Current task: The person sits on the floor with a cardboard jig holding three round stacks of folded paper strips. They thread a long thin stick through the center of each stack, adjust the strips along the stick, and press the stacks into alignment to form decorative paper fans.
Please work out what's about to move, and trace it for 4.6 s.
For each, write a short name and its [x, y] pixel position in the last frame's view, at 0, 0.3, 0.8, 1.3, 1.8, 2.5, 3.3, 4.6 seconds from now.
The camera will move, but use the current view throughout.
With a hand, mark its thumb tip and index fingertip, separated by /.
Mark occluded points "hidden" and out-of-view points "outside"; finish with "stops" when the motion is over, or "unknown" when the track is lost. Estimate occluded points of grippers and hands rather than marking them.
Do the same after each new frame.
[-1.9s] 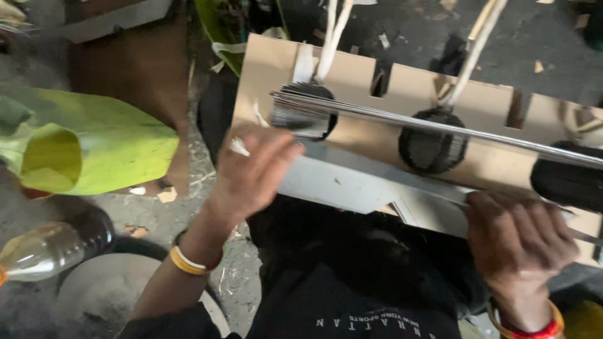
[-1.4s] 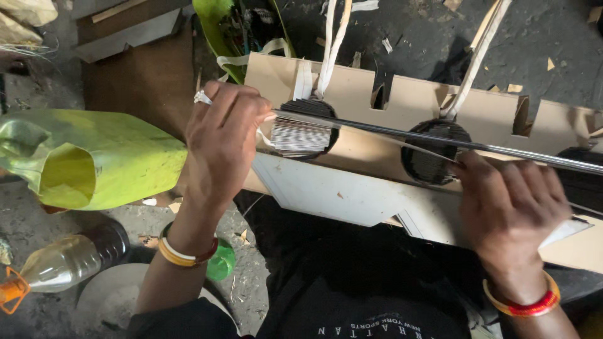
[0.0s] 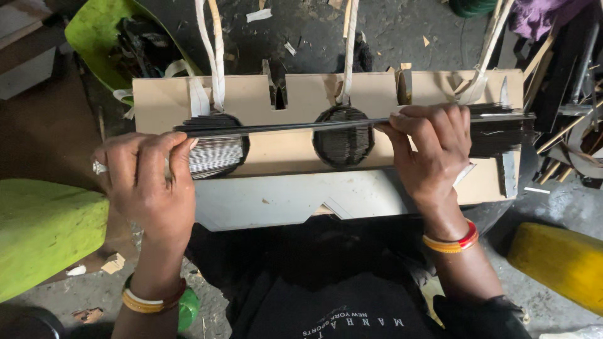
grey notched metal lamination sheet: [324, 190] [324, 190] [324, 190] [324, 190] [299, 188] [320, 185] [348, 140] [346, 127]
left hand: [191, 139]/[180, 143] [200, 139]/[189, 143] [208, 134]/[202, 142] [238, 153]/[232, 145] [301, 205]/[284, 163] [268, 204]/[268, 177] [340, 135]/[374, 114] [374, 125]/[414, 105]
right hand: [380, 125]/[397, 121] [394, 123]/[394, 120] [410, 123]/[403, 121] [397, 141]/[392, 124] [324, 213]/[336, 174] [374, 213]/[368, 189] [546, 114]/[534, 118] [579, 111]/[560, 115]

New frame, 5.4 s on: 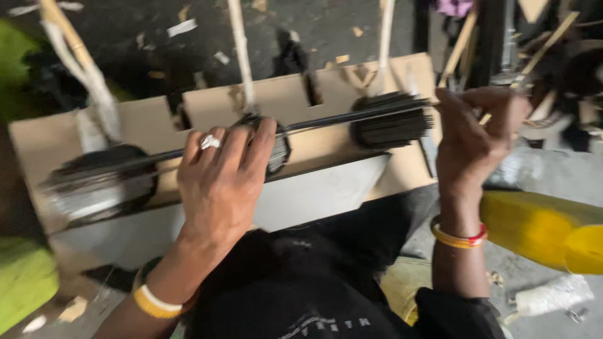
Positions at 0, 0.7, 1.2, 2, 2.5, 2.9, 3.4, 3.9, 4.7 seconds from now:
grey notched metal lamination sheet: [247, 144] [258, 143] [256, 135] [251, 136] [250, 133] hidden hidden hidden hidden
grey notched metal lamination sheet: [266, 198] [266, 198] [266, 198] [266, 198] [266, 198] [221, 222] [209, 223] stops
left hand: [260, 142]/[272, 119] [243, 145]/[239, 138] [195, 153]/[182, 146] [163, 156]/[161, 161] [176, 158]/[170, 159] [248, 225]/[221, 179] [249, 225]/[222, 179] [245, 226]/[219, 182] [249, 225]/[219, 188]
right hand: [441, 106]/[441, 94] [429, 122]/[424, 121] [355, 136]/[355, 92] [343, 108]/[278, 129] [332, 101]/[273, 120] [282, 221]/[273, 171] [278, 218]/[267, 172] [277, 222]/[269, 172] [282, 221]/[281, 174]

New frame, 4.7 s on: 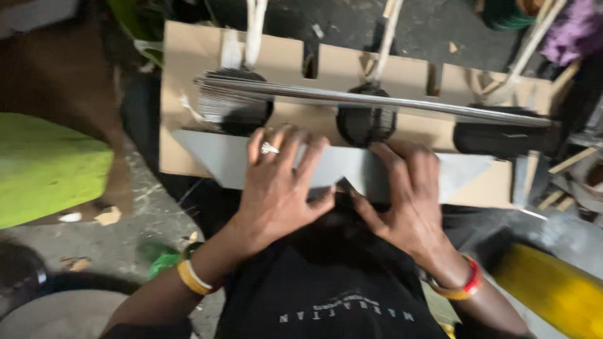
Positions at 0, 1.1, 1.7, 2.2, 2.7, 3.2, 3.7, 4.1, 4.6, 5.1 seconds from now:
grey notched metal lamination sheet: [343, 163] [357, 111] [345, 119] [370, 103] [376, 104] [372, 105] [372, 104] [371, 104] hidden hidden
left hand: [330, 186]/[323, 141] [188, 80]/[186, 76] [173, 81]/[179, 81] [180, 86]/[177, 87] [195, 101]/[192, 99] [201, 95]/[200, 99] [229, 85]/[226, 98] [227, 91]/[229, 98] [317, 191]/[310, 134] [321, 188]/[313, 138]
right hand: [357, 194]/[381, 148] [407, 139]/[419, 129] [380, 137]/[397, 122] [412, 112]/[428, 104] [412, 113]/[433, 107] [412, 113]/[430, 110] [444, 117]/[437, 110] [440, 115]/[437, 112] [365, 181]/[385, 136] [346, 190]/[371, 146]

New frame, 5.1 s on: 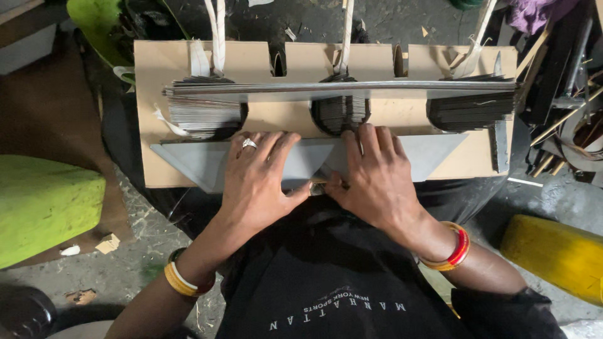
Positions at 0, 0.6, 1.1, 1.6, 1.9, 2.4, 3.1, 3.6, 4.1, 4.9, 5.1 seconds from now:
grey notched metal lamination sheet: [320, 153] [314, 155] [357, 100] [353, 95] [351, 92] [346, 104] [338, 102] [341, 102] [343, 93] stops
left hand: [308, 183]/[292, 134] [269, 171]/[281, 153] [335, 113]/[355, 93] [347, 105]/[371, 83] [335, 105]/[363, 85] [346, 104]/[368, 83] [328, 105]/[333, 92] [324, 99]/[328, 93] [278, 99]/[283, 92] [279, 95]/[273, 112] [282, 95]/[274, 110]
right hand: [333, 181]/[351, 135] [389, 174]/[384, 153] [547, 80]/[530, 84] [561, 92]/[534, 96] [576, 73]/[538, 89] [550, 90]/[529, 95] [518, 122]/[512, 117] [509, 121]/[504, 121] [492, 106]/[486, 106] [484, 95]/[481, 106] [482, 94]/[479, 98]

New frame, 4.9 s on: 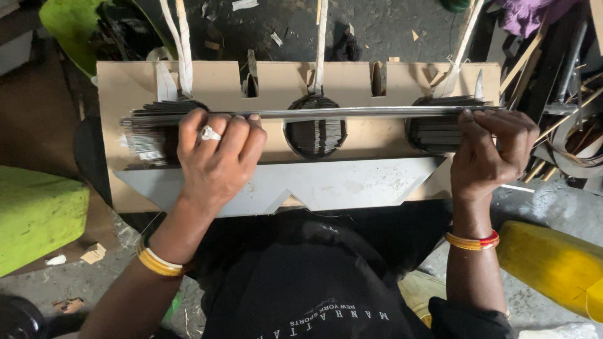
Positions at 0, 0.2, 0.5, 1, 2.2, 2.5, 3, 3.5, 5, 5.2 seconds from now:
grey notched metal lamination sheet: [289, 177] [289, 177] [289, 177] [295, 173] [295, 127] [296, 123] [305, 120] [311, 125] [311, 133] [310, 139]
left hand: [251, 116]/[245, 133] [255, 116]/[247, 131] [281, 200]/[271, 144] [287, 204]/[272, 158] [123, 126]/[119, 121] [121, 123]/[116, 124] [116, 127]/[117, 134] [134, 153]/[132, 145] [155, 149]/[164, 151] [147, 172]/[158, 165]
right hand: [466, 113]/[463, 125] [464, 112]/[460, 117] [344, 193]/[359, 150] [315, 201]/[321, 155] [347, 135]/[359, 125] [346, 130]/[357, 121] [351, 122]/[357, 112] [358, 116]/[366, 114] [378, 128]/[376, 128] [378, 131]/[377, 133]

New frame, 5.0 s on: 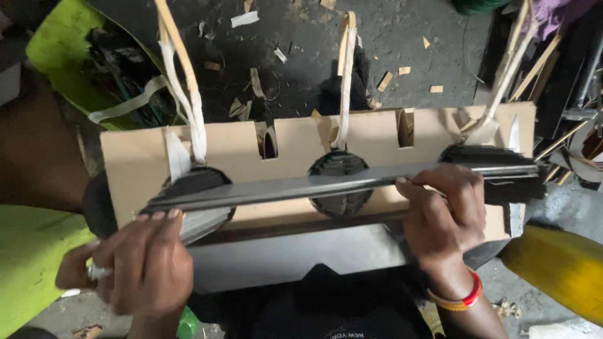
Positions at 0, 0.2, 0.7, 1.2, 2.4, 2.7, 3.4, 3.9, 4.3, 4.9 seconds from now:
grey notched metal lamination sheet: [334, 189] [333, 194] [336, 183] [337, 177] hidden hidden hidden hidden hidden hidden
grey notched metal lamination sheet: [318, 250] [318, 250] [318, 250] [318, 250] [318, 242] [347, 234] [352, 194] [354, 199] [347, 193] [342, 189]
left hand: [170, 218]/[179, 218] [164, 242]/[173, 230] [174, 220]/[179, 210] [177, 193]/[183, 196] [283, 253]/[290, 236] [315, 228]/[340, 213] [349, 191]/[379, 172] [348, 195]/[376, 174] [349, 193]/[362, 179] [331, 196]/[337, 188]
right hand: [406, 180]/[405, 184] [406, 183]/[406, 189] [408, 174]/[404, 177] [408, 168]/[399, 167] [402, 245]/[402, 234] [545, 189]/[521, 192] [583, 164]/[554, 171] [581, 172]/[553, 171] [563, 169]/[553, 166] [536, 181]/[532, 176]

